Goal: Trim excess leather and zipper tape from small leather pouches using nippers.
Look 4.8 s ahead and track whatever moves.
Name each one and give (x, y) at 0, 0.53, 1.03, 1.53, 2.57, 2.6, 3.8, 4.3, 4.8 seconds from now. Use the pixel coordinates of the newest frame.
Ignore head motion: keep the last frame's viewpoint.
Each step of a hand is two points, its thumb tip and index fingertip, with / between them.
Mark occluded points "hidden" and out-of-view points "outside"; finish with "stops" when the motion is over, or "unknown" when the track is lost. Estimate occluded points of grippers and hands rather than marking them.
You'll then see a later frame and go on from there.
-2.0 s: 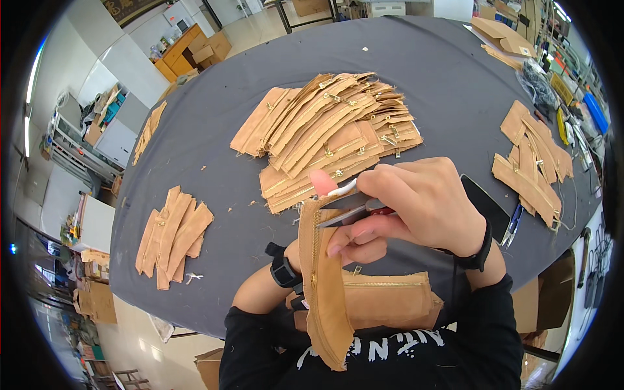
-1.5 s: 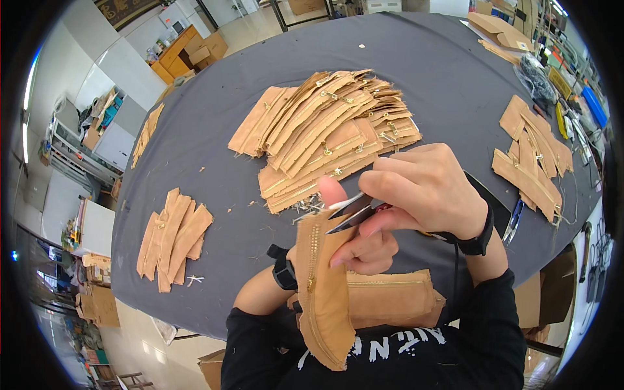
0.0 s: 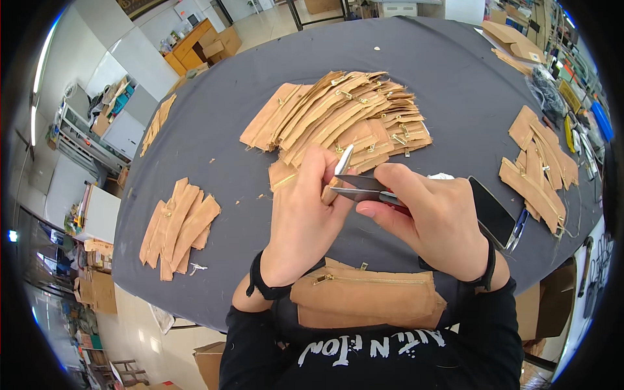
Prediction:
red-handled thread nippers: (386, 195) (388, 192) (383, 190) (390, 179) (483, 112) (479, 109) (384, 183) (379, 177) (381, 191)
tan leather zipper pouch: (330, 190) (330, 178) (329, 172) (330, 183) (350, 145) (350, 150) (319, 180) (334, 187) (315, 131)
left hand: (351, 180)/(334, 170) (334, 180)/(326, 170) (327, 182)/(320, 169) (340, 182)/(327, 171) (263, 129)/(266, 123) (262, 131)/(264, 126) (345, 174)/(335, 155) (359, 179)/(351, 160) (326, 167)/(329, 149)
right hand: (368, 209)/(386, 184) (372, 208)/(389, 182) (373, 204)/(389, 184) (370, 194)/(392, 160) (459, 111)/(482, 95) (461, 107)/(481, 94) (369, 197)/(382, 154) (376, 191)/(383, 156) (369, 217)/(373, 173)

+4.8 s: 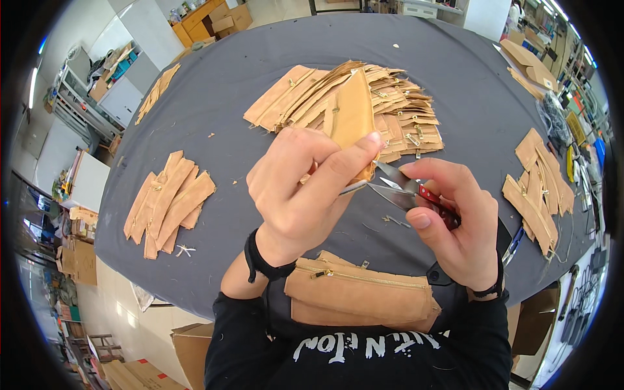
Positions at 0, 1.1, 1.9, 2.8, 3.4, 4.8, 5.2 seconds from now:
red-handled thread nippers: (417, 193) (424, 198) (453, 149) (437, 162) (438, 166) (442, 171) (439, 159)
tan leather zipper pouch: (353, 117) (349, 125) (391, 142) (392, 189) (387, 188) (299, 129) (331, 133)
left hand: (355, 158)/(369, 139) (364, 163)/(376, 150) (375, 135)/(352, 95) (395, 167)/(384, 138) (392, 166)/(382, 135) (361, 157)/(363, 161) (367, 161)/(366, 174)
right hand: (399, 219)/(412, 173) (414, 212)/(422, 185) (421, 145)/(419, 152) (414, 174)/(438, 140) (412, 176)/(434, 143) (420, 187)/(439, 145) (421, 172)/(438, 140)

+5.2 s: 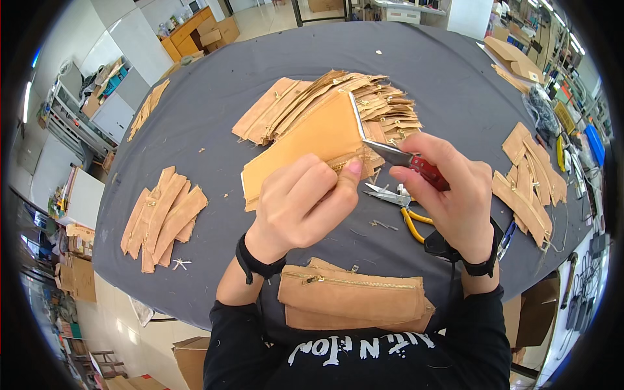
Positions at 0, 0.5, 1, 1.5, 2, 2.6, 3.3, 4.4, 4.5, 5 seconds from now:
red-handled thread nippers: (412, 162) (489, 114) (520, 117) (489, 108) (465, 102) (446, 123) (413, 149) (426, 135) (415, 151) (420, 144)
tan leather zipper pouch: (307, 144) (260, 236) (350, 304) stops
tan leather zipper pouch: (259, 109) (259, 109) (259, 109) (267, 107) (240, 111) (433, 127) (336, 116) (320, 116) (331, 119) (356, 139)
left hand: (343, 168)/(342, 181) (243, 205)/(235, 200) (328, 124)/(322, 114) (260, 122)/(237, 121) (247, 105)/(245, 103) (349, 116)/(365, 103) (320, 123)/(329, 102) (315, 126)/(316, 104) (308, 120)/(324, 109) (332, 125)/(351, 127)
right hand: (396, 176)/(410, 143) (470, 118)/(488, 93) (505, 117)/(517, 97) (476, 112)/(487, 92) (459, 103)/(465, 93) (418, 122)/(418, 122) (380, 166)/(401, 136) (398, 151)/(418, 138) (384, 167)/(408, 147) (392, 157)/(411, 142)

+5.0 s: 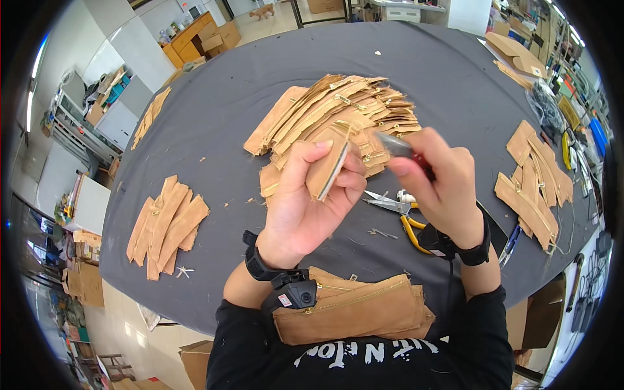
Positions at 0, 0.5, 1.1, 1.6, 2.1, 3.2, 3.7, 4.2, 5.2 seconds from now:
red-handled thread nippers: (413, 154) (391, 180) (397, 181) (394, 179) (384, 184) (386, 177) (385, 175) (388, 173) (378, 170)
tan leather zipper pouch: (327, 164) (311, 144) (326, 164) (240, 168) (268, 146) (282, 161) (297, 161) stops
left hand: (320, 138)/(339, 139) (298, 126)/(332, 139) (323, 139)/(361, 154) (301, 154)/(298, 116) (262, 126)/(302, 123) (311, 129)/(335, 156) (319, 129)/(328, 159) (320, 129)/(330, 158) (330, 130)/(345, 144)
right hand: (384, 169)/(403, 151) (364, 201)/(380, 168) (368, 202)/(389, 175) (370, 198)/(394, 174) (362, 199)/(386, 174) (366, 185)/(386, 174) (369, 182)/(390, 175) (369, 181)/(389, 172) (380, 176)/(392, 171)

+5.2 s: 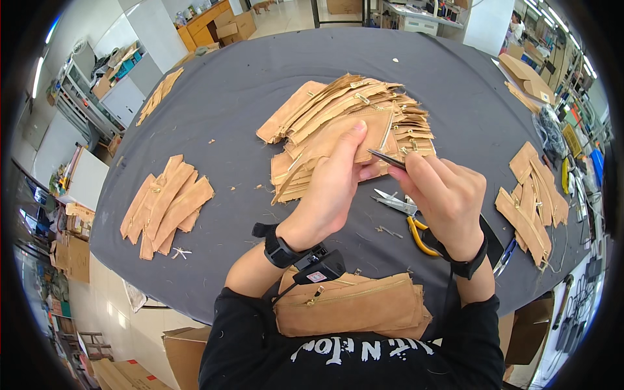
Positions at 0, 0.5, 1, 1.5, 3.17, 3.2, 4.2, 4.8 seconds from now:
red-handled thread nippers: (402, 165) (447, 143) (405, 194) (432, 166) (427, 170) (426, 171) (416, 177) (414, 182)
tan leather zipper pouch: (336, 144) (405, 169) (358, 167) (362, 197) (338, 204) (338, 205) (345, 211) (342, 220)
left hand: (362, 121)/(373, 137) (419, 253)/(421, 224) (363, 130)/(362, 107) (384, 170)/(383, 137) (354, 179)/(366, 145) (355, 179)/(367, 146) (364, 175)/(381, 159) (361, 179)/(384, 180)
right hand: (402, 171)/(415, 167) (421, 152)/(436, 144) (386, 206)/(401, 181) (406, 176)/(432, 157) (401, 186)/(423, 163) (402, 186)/(424, 165) (409, 190)/(413, 186) (408, 195)/(418, 189)

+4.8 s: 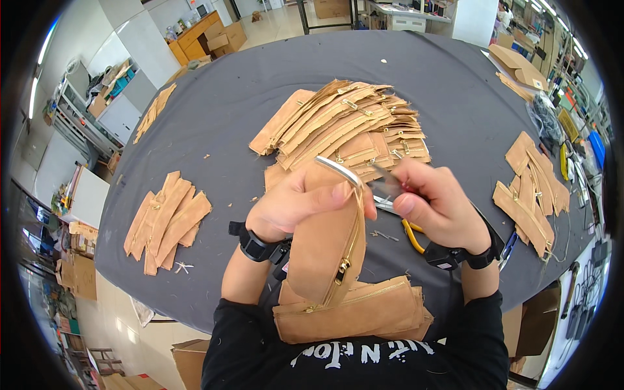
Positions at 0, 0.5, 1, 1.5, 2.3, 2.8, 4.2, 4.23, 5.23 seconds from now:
red-handled thread nippers: (398, 188) (397, 204) (399, 205) (401, 208) (406, 201) (425, 167) (390, 188) (388, 188) (490, 188)
tan leather zipper pouch: (326, 232) (322, 239) (320, 244) (319, 246) (326, 242) (325, 186) (339, 175) (339, 175) (378, 171)
left hand: (340, 192)/(367, 189) (337, 193)/(365, 197) (341, 187)/(357, 210) (330, 200)/(362, 207) (344, 194)/(372, 195) (334, 157)/(319, 142) (339, 171)/(341, 156) (340, 171)/(341, 156) (257, 118)/(309, 149)
right hand: (391, 203)/(403, 195) (375, 230)/(399, 207) (379, 231)/(399, 211) (381, 239)/(399, 212) (389, 218)/(408, 204) (398, 186)/(418, 163) (376, 199)/(395, 188) (376, 199)/(394, 189) (426, 210)/(460, 198)

